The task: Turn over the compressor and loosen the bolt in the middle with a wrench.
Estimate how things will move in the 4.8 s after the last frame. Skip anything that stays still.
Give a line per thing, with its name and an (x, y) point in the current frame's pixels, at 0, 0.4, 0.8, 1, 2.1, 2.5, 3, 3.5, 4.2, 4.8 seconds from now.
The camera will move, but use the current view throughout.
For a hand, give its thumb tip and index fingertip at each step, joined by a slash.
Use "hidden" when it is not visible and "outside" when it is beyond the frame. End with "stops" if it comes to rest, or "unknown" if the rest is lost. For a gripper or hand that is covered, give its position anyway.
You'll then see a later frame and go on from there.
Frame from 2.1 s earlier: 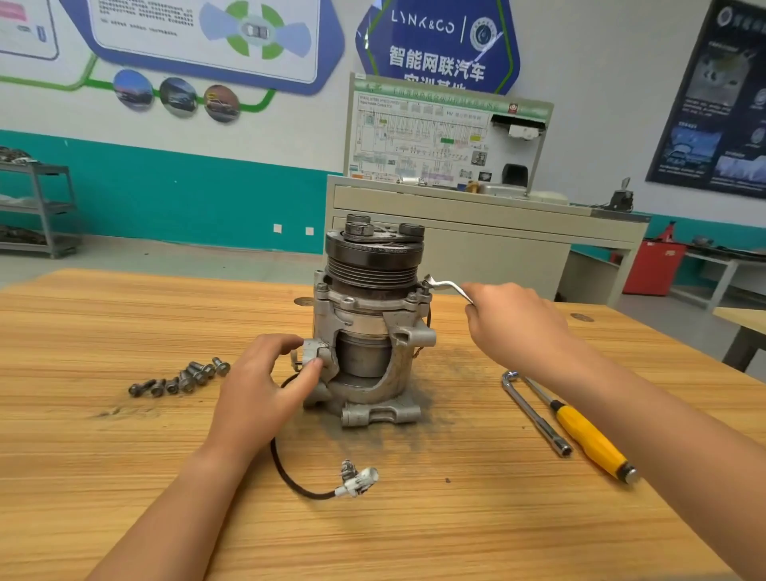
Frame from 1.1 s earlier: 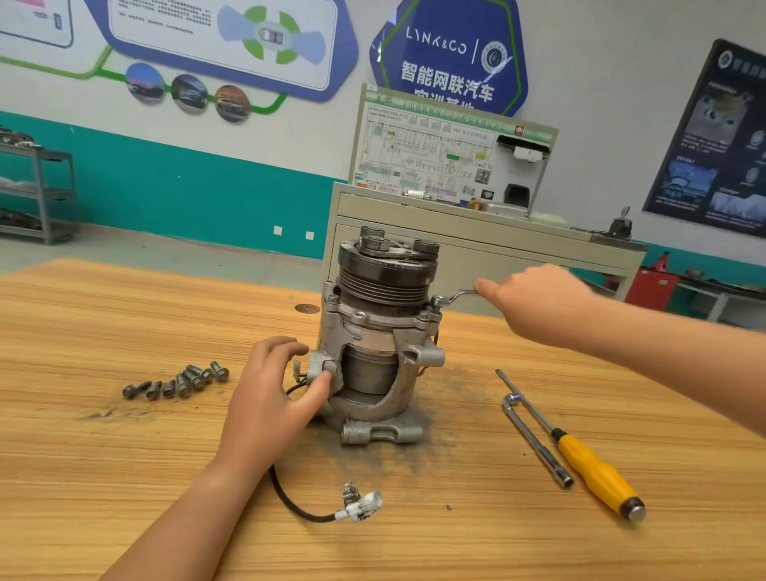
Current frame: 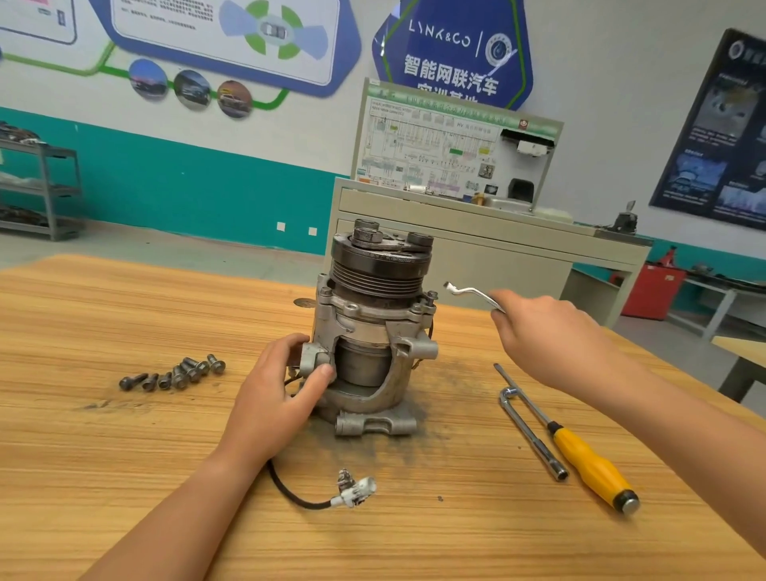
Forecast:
silver offset ring wrench: (492, 301) (465, 295) (464, 291) (455, 291) (481, 240) (472, 298) (453, 287) (450, 288) (433, 273) (472, 299)
left hand: (327, 367)/(315, 330) (319, 365)/(309, 332) (320, 364)/(308, 329) (322, 360)/(307, 331) (311, 354)/(312, 337) stops
right hand: (490, 300)/(484, 295) (486, 298)/(474, 296) (462, 307)/(465, 290) (472, 305)/(475, 308) (473, 255)/(473, 249) (500, 316)/(486, 321) (493, 298)/(480, 308) (491, 299)/(476, 301) (441, 258)/(422, 260) (495, 307)/(474, 293)

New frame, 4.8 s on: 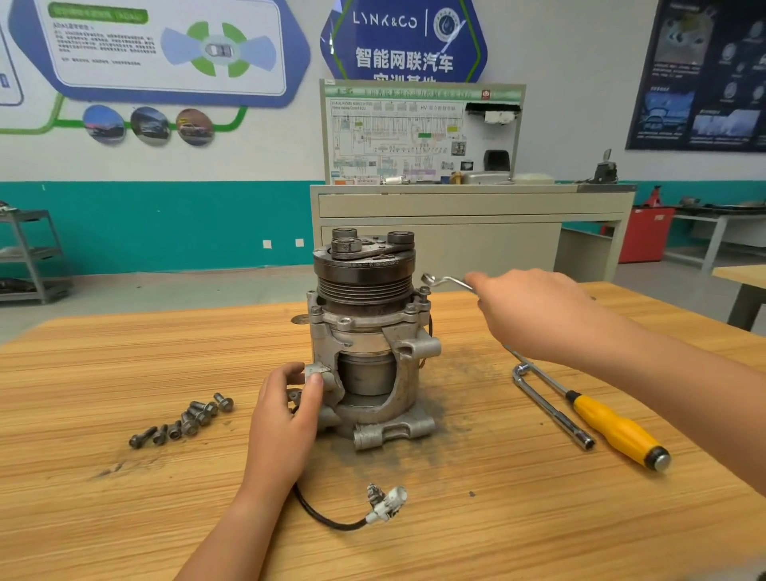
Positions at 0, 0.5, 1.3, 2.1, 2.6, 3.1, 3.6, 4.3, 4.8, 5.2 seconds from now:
silver offset ring wrench: (467, 286) (448, 284) (434, 269) (466, 292) (442, 277) (431, 272) (467, 259) (447, 279) (447, 268) (459, 229)
right hand: (490, 290)/(467, 280) (489, 289)/(480, 295) (458, 248)/(442, 250) (494, 303)/(463, 280) (467, 279)/(470, 280) (455, 259)/(431, 257) (460, 266)/(469, 280) (469, 287)/(474, 289) (467, 265)/(451, 263) (469, 247)/(465, 214)

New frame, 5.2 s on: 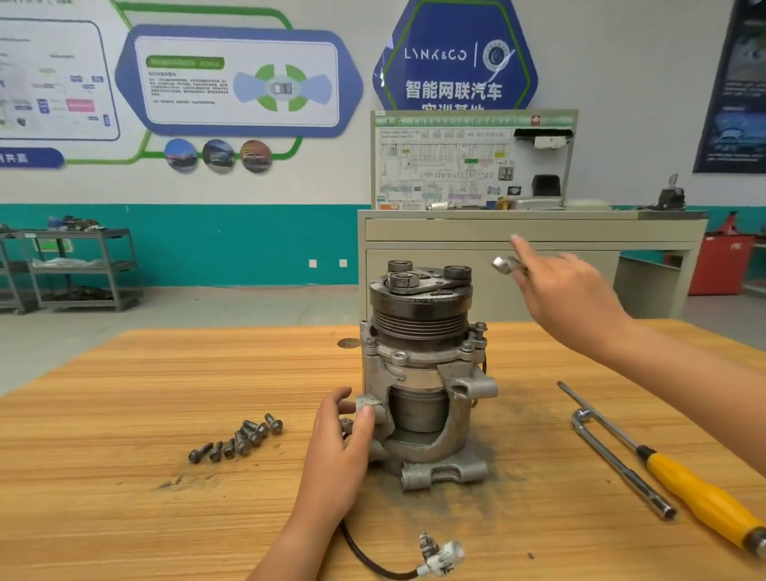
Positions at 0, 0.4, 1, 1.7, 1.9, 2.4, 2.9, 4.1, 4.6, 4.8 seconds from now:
silver offset ring wrench: (517, 265) (555, 326) (502, 320) (479, 294) (559, 304) (554, 387) (555, 386) (538, 387) (540, 385) (544, 383)
small dark steel bolt: (480, 329) (480, 329) (480, 329) (480, 329) (480, 329) hidden hidden (324, 326) (165, 462) (186, 456)
left hand: (367, 400)/(355, 379) (366, 401)/(351, 377) (366, 402)/(353, 380) (370, 399)/(348, 371) (373, 383)/(332, 353) (491, 316)/(499, 314) (487, 321)/(488, 322) (315, 337)/(319, 322) (162, 462)/(157, 456) (179, 449)/(180, 445)
right hand: (528, 283)/(524, 250) (539, 324)/(524, 317) (535, 330)/(526, 334) (489, 284)/(472, 272) (544, 302)/(538, 301) (533, 381)/(533, 375) (536, 377)/(535, 367) (520, 391)/(521, 405) (524, 387)/(523, 404) (526, 385)/(523, 401)

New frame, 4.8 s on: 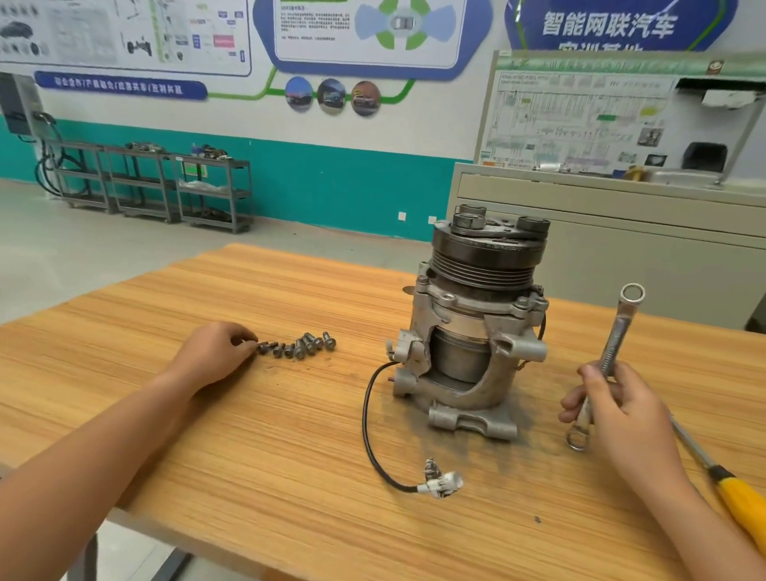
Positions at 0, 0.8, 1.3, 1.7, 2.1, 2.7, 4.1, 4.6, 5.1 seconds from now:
silver offset ring wrench: (606, 364) (575, 373) (580, 383) (607, 352) (584, 313) (598, 310) (642, 256) (583, 310) (586, 303)
left hand: (252, 340)/(254, 338) (389, 278)/(413, 287) (403, 311)/(399, 342) (427, 342)/(411, 357) (435, 349)/(410, 353) (428, 342)/(408, 354) (414, 333)/(403, 351) stops
right hand: (584, 362)/(575, 377) (560, 380)/(553, 388) (563, 382)/(547, 378) (600, 366)/(586, 303) (660, 362)/(592, 280) (574, 320)/(594, 313) (628, 267)/(615, 254) (638, 335)/(608, 316) (603, 304)/(602, 288)

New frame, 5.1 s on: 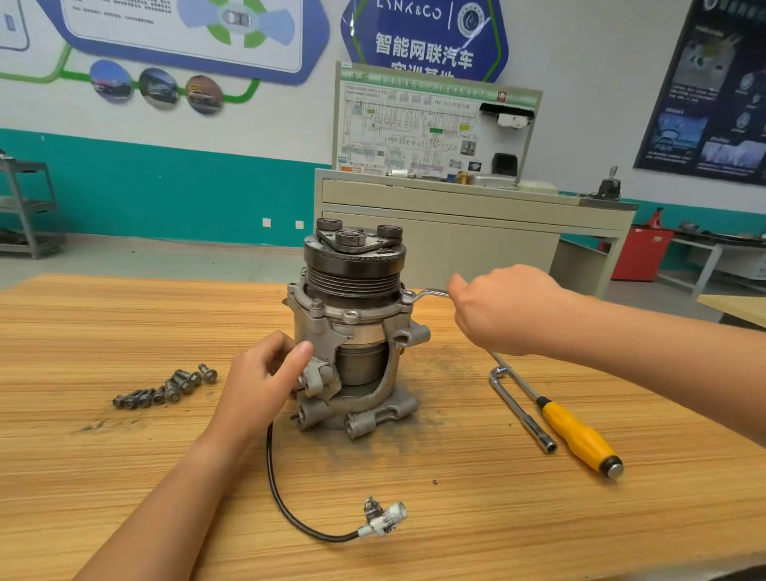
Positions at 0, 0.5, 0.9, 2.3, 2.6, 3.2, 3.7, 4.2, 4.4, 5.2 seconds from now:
silver offset ring wrench: (445, 294) (411, 271) (461, 276) (422, 260) (472, 270) (432, 292) (410, 271) (461, 300) (447, 298) (428, 290)
right hand: (457, 293)/(454, 280) (417, 262)/(401, 256) (467, 282)/(454, 264) (425, 251)/(413, 239) (464, 271)/(475, 282) (455, 298)/(459, 308) (429, 274)/(416, 272) (449, 301)/(438, 282) (454, 300)/(443, 295) (466, 307)/(451, 298)

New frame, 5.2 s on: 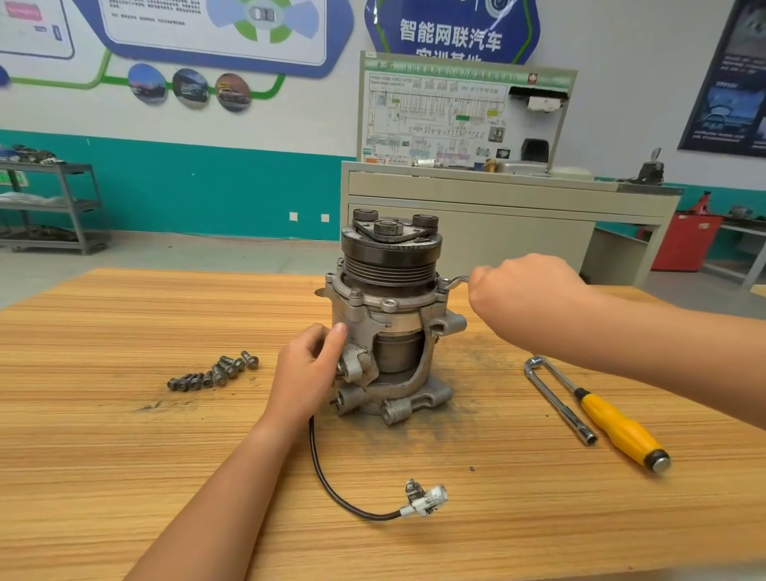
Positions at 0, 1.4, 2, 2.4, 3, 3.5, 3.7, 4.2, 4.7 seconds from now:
silver offset ring wrench: (464, 279) (447, 264) (492, 290) (463, 281) (472, 271) (471, 238) (503, 233) (496, 284) (472, 275)
left hand: (341, 323)/(330, 358) (337, 322)/(324, 356) (338, 321)/(328, 357) (340, 322)/(329, 358) (365, 346)/(341, 357) (365, 357)/(342, 359) (365, 364)/(344, 358) (373, 378)/(346, 367) (376, 386)/(350, 371)
right hand: (504, 296)/(488, 288) (462, 253)/(455, 260) (493, 293)/(486, 293) (504, 293)/(488, 294) (508, 258)/(455, 240) (488, 235)/(475, 220) (503, 248)/(502, 231) (498, 284)/(487, 278) (506, 282)/(508, 296)

